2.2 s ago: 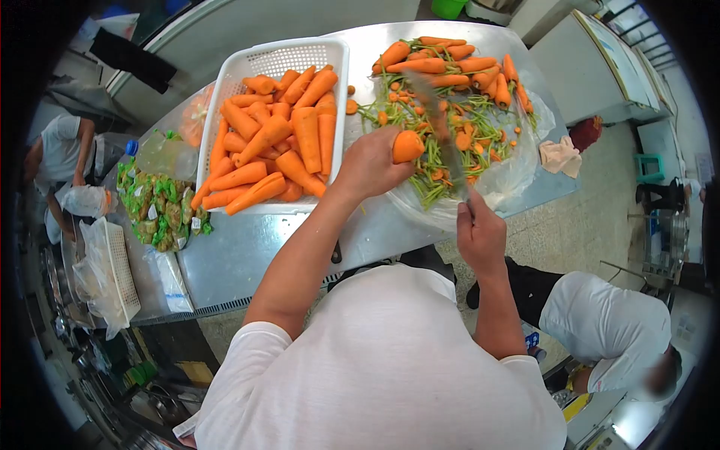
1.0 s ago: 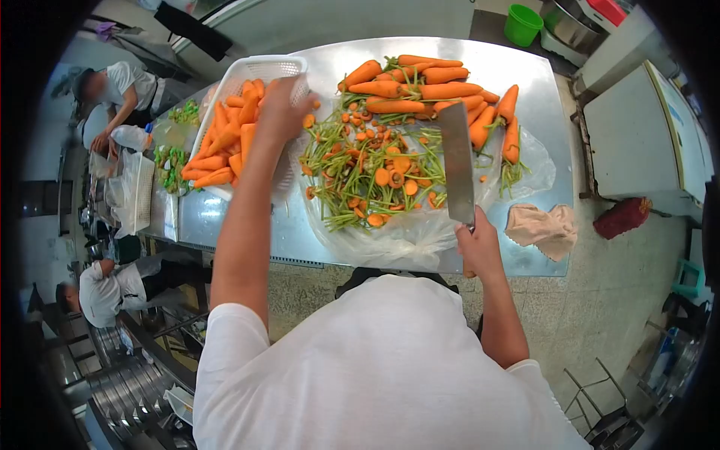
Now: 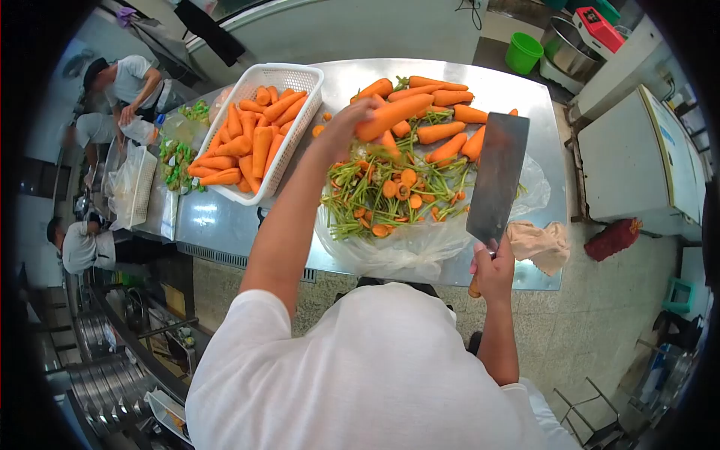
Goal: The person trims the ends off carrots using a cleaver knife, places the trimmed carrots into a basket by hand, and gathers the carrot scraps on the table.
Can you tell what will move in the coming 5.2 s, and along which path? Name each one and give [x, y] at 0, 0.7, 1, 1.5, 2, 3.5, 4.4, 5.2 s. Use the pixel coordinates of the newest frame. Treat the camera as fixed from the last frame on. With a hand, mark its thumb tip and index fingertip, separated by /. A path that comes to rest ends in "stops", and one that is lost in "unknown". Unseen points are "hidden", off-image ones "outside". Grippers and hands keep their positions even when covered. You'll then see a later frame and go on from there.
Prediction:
steel cleaver: [497, 182] [421, 186] [453, 181] [405, 207] [394, 203] [451, 185] [401, 210] [399, 206]
orange carrot: [394, 115] [352, 151] [317, 157] [377, 179] [378, 201] [378, 184] [381, 206] [375, 210]
left hand: [376, 115]/[386, 113] [312, 155]/[342, 148] [287, 143]/[335, 154] [382, 189]/[384, 189] [379, 212]/[364, 200] [347, 164]/[384, 157] [383, 218]/[372, 207] [378, 226]/[370, 208]
right hand: [479, 242]/[480, 233] [419, 244]/[422, 237] [437, 248]/[438, 241] [426, 269]/[430, 248] [404, 246]/[406, 225] [439, 249]/[441, 232] [410, 239]/[410, 216] [406, 237]/[406, 213]

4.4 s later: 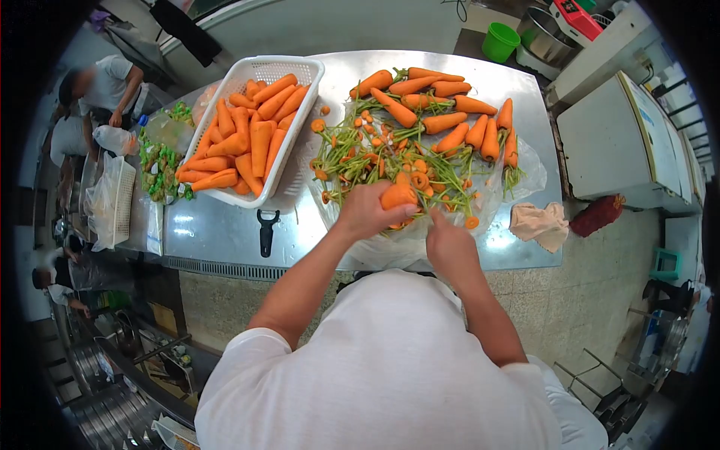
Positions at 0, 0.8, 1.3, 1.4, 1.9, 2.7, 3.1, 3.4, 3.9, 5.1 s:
steel cleaver: [423, 200] [419, 197] [435, 163] [456, 154] [443, 182] [505, 213] [493, 162] [403, 179] [409, 178] [396, 194]
orange carrot: [396, 198] [391, 202] [342, 170] [344, 172] [272, 112] [278, 72] stops
orange carrot: [451, 138] [451, 138] [451, 138] [451, 138] [451, 138] [472, 126] [409, 167] [370, 200] [370, 197] [373, 189]
left hand: [411, 210]/[394, 200] [408, 218]/[393, 201] [329, 167]/[329, 157] [336, 171]/[334, 160] [257, 110]/[268, 105] [459, 141]/[445, 135] [391, 163]/[393, 167] [364, 198]/[371, 196] [366, 192]/[373, 193] [391, 196]/[379, 189]
right hand: [435, 228]/[432, 206] [429, 228]/[426, 204] [437, 233]/[440, 215] [440, 232]/[443, 217] [443, 232]/[442, 229] [488, 259]/[487, 251] [480, 233]/[481, 226] [431, 231]/[430, 221] [433, 234]/[432, 221] [437, 261]/[435, 238]

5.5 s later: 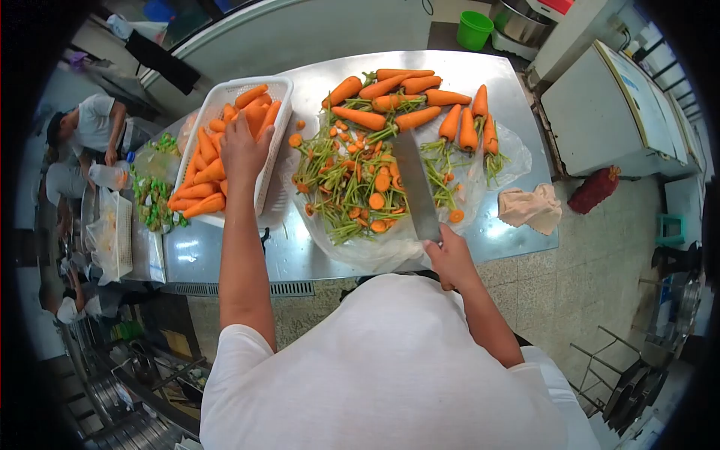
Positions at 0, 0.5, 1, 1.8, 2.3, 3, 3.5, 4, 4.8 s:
steel cleaver: [415, 188] [535, 178] [498, 180] [361, 163] [424, 175] [398, 209] [373, 201] [416, 192] [509, 210]
orange carrot: [254, 116] [261, 97] stops
orange carrot: [450, 121] [452, 121] [396, 144] [365, 181] [317, 181] [355, 185] [349, 189] [249, 120] [253, 109]
left hand: [278, 122]/[256, 113] [457, 136]/[440, 128] [389, 146]/[401, 145] [361, 212]/[365, 186] [293, 186]/[330, 190] [376, 187]/[368, 193] [366, 202]/[351, 194] [261, 124]/[238, 116] [453, 125]/[446, 120]
right hand: [427, 242]/[427, 233] [493, 254]/[498, 234] [481, 244]/[480, 238] [391, 212]/[399, 210] [432, 236]/[435, 236] [443, 263]/[445, 247] [410, 251]/[414, 239] [430, 247]/[432, 246] [494, 262]/[494, 263]

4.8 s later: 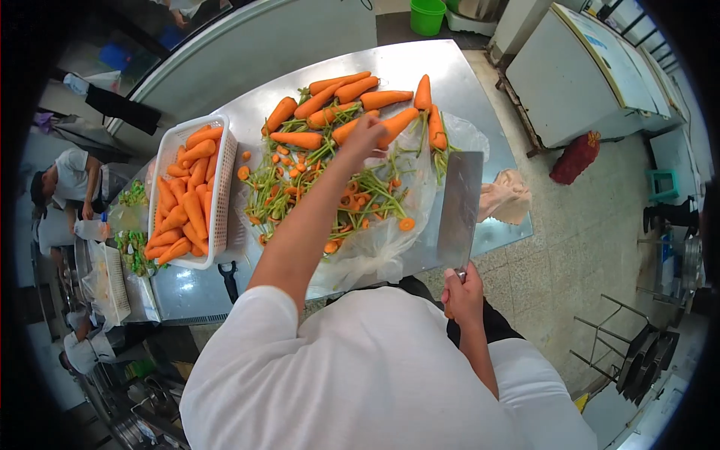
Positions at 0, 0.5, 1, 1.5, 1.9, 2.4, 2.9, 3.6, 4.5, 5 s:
steel cleaver: [459, 211] [296, 179] [319, 199] [315, 256] [330, 200] [389, 203] [488, 224] [402, 186] [376, 194] [329, 244]
orange carrot: [396, 125] [279, 218] [260, 239] [299, 221] [299, 216] [171, 166] stops
orange carrot: [436, 127] [436, 127] [436, 127] [436, 127] [436, 127] [436, 127] [438, 122] [283, 176] [287, 232] [292, 222]
left hand: [387, 130]/[382, 124] [264, 226]/[261, 224] [234, 221]/[254, 210] [296, 242]/[301, 234] [311, 234]/[292, 207] [251, 141]/[242, 127] [448, 142]/[431, 126] [262, 166]/[295, 169] [279, 228]/[294, 209] [302, 229]/[301, 230]
right hand: [449, 270]/[449, 271] [341, 249]/[341, 230] [352, 262]/[356, 248] [374, 301]/[370, 282] [351, 252]/[361, 241] [402, 264]/[408, 261] [470, 275]/[468, 275] [408, 252]/[410, 246] [396, 256]/[400, 252] [378, 291]/[376, 272]

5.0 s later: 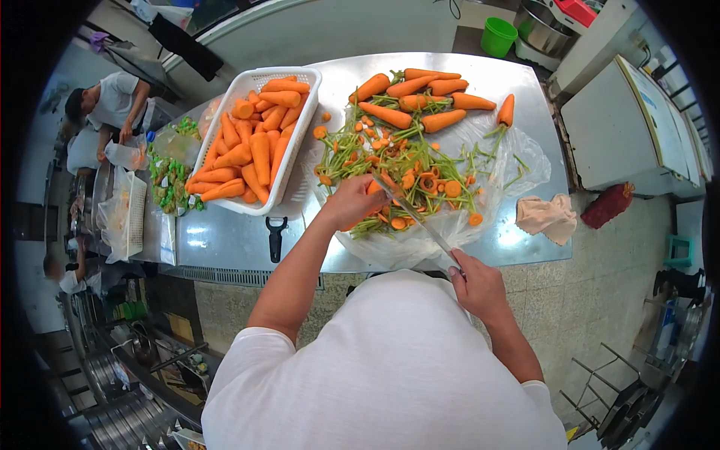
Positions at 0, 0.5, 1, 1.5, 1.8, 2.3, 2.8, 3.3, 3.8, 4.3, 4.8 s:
steel cleaver: [416, 216] [410, 166] [399, 180] [483, 195] [504, 205] [514, 163] [439, 182] [446, 199] [427, 220] [395, 155] [473, 194]
orange carrot: [372, 189] [355, 173] [343, 162] [282, 98] stops
orange carrot: [442, 120] [442, 120] [442, 120] [442, 120] [449, 119] [427, 156] [365, 137] [383, 182] [389, 189] [345, 153] [244, 84]
left hand: [392, 195]/[385, 198] [374, 180]/[366, 164] [324, 161]/[328, 152] [335, 101]/[330, 97] [445, 129]/[438, 114] [420, 171]/[413, 153] [329, 140]/[365, 129] [393, 173]/[398, 175] [404, 197]/[393, 196] [363, 160]/[336, 153] [367, 75]/[362, 66]
right hand: [453, 270]/[455, 252] [428, 225]/[431, 212] [416, 234]/[419, 224] [477, 250]/[478, 244] [498, 259]/[498, 252] [501, 236]/[500, 234] [448, 241]/[450, 236] [461, 261]/[467, 245] [456, 273]/[459, 253] [417, 206]/[421, 197] [479, 252]/[480, 256]

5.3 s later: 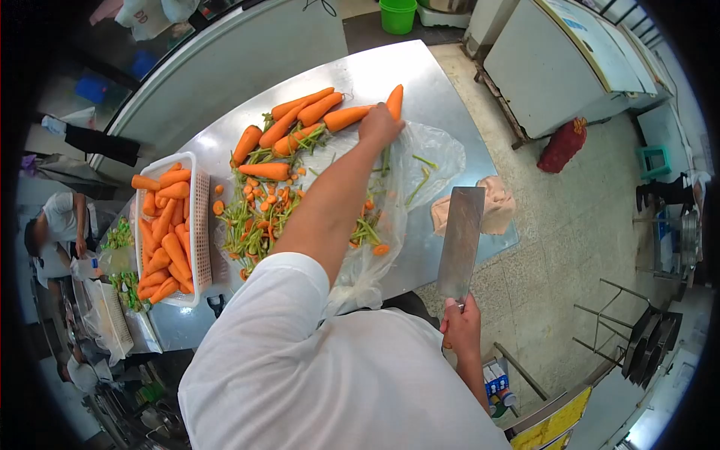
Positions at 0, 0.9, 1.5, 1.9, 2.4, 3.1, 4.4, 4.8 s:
steel cleaver: [460, 244] [305, 242] [313, 244] [301, 268] [272, 258] [364, 225] [275, 230] [312, 221]
orange carrot: [394, 105] [243, 258] [226, 250] [243, 256] [249, 260] [156, 230] stops
orange carrot: [347, 116] [347, 116] [347, 116] [347, 116] [347, 116] [347, 116] [245, 257] [171, 230]
left hand: [403, 119]/[383, 114] [231, 282]/[242, 266] [230, 256]/[240, 229] [261, 252]/[267, 249] [270, 262]/[259, 251] [257, 163]/[249, 148] [251, 276]/[245, 261] [148, 255]/[177, 218]
right hand: [449, 299]/[448, 299] [338, 293]/[343, 290] [347, 304]/[349, 291] [359, 312]/[352, 294] [308, 292]/[309, 277] [380, 288]/[383, 284] [314, 290]/[320, 280] [336, 284]/[341, 274]

